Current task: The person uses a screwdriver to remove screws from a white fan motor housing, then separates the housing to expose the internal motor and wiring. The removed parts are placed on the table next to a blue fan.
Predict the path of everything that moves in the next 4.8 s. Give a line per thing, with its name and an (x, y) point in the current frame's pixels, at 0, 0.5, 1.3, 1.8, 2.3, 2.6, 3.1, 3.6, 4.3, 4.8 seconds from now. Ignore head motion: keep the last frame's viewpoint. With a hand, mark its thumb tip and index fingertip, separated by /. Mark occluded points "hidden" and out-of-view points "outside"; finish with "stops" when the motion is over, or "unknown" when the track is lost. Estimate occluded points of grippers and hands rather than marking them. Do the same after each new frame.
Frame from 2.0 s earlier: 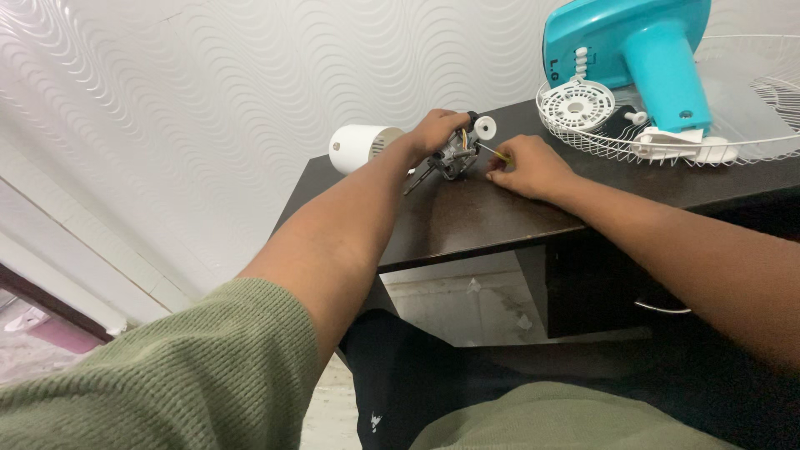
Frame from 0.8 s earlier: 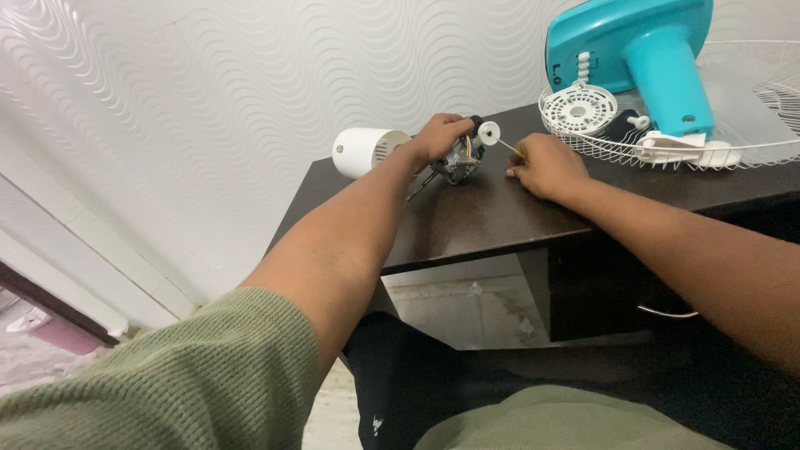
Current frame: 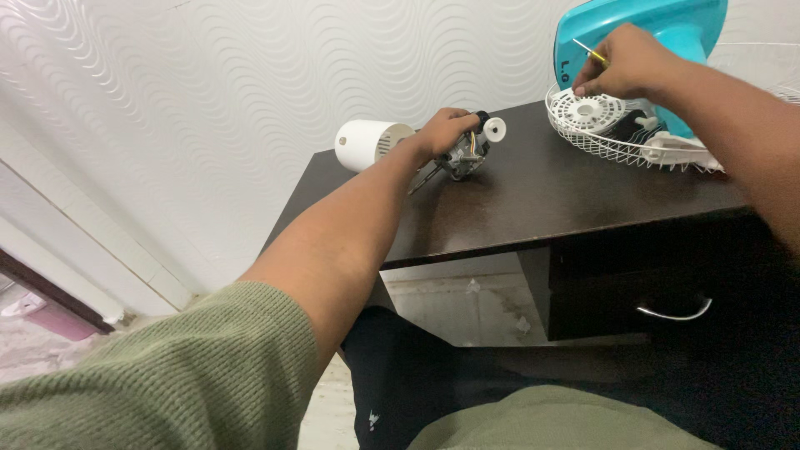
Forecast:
yellow-handled screwdriver: (595, 55) (583, 95) (525, 127) (525, 132) (534, 140) (533, 141) (534, 143) (537, 142) (553, 128) (548, 134)
white plastic gear knob: (495, 129) (495, 129) (500, 136) (507, 133) (522, 148) (520, 167) hidden hidden (541, 160) (541, 160)
left hand: (476, 122)/(478, 129) (475, 123)/(477, 132) (479, 129)/(483, 137) (483, 128)/(488, 136) (477, 125)/(480, 136) (472, 121)/(457, 120) (482, 136)/(468, 121) (476, 176)/(453, 130) (436, 186)/(426, 158) (467, 189)/(442, 141)
right hand: (576, 96)/(580, 88) (596, 126)/(594, 121) (497, 158)/(513, 118) (503, 150)/(513, 122) (522, 148)/(538, 150) (527, 147)/(540, 143) (523, 160)/(537, 150) (534, 157)/(541, 153) (539, 129)/(549, 137) (525, 144)/(528, 139)

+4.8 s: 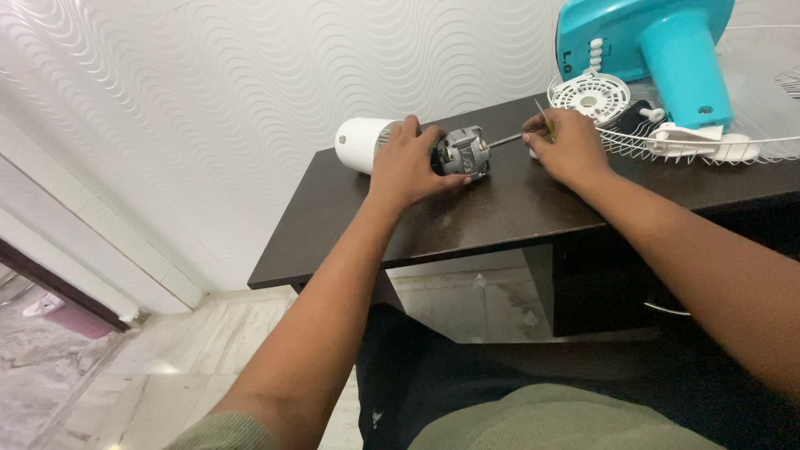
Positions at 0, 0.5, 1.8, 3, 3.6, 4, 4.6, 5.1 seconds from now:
metal fan motor: (462, 154) (475, 158) (482, 148) stops
yellow-handled screwdriver: (549, 124) (541, 126) (542, 126) (569, 108) (564, 111) (552, 124) (559, 117) (541, 136)
left hand: (466, 185)/(439, 137) (439, 117)/(438, 124) (448, 167)/(440, 162) (490, 198)/(468, 141) (456, 178)/(458, 160) (476, 188)/(453, 152) (480, 173)/(458, 141) (475, 171)/(449, 130)
right hand: (525, 136)/(528, 130) (528, 134)/(528, 128) (533, 134)/(526, 115) (548, 101)/(532, 127) (547, 97)/(536, 126) (529, 112)/(529, 146) (536, 105)/(528, 142) (524, 148)/(524, 135)

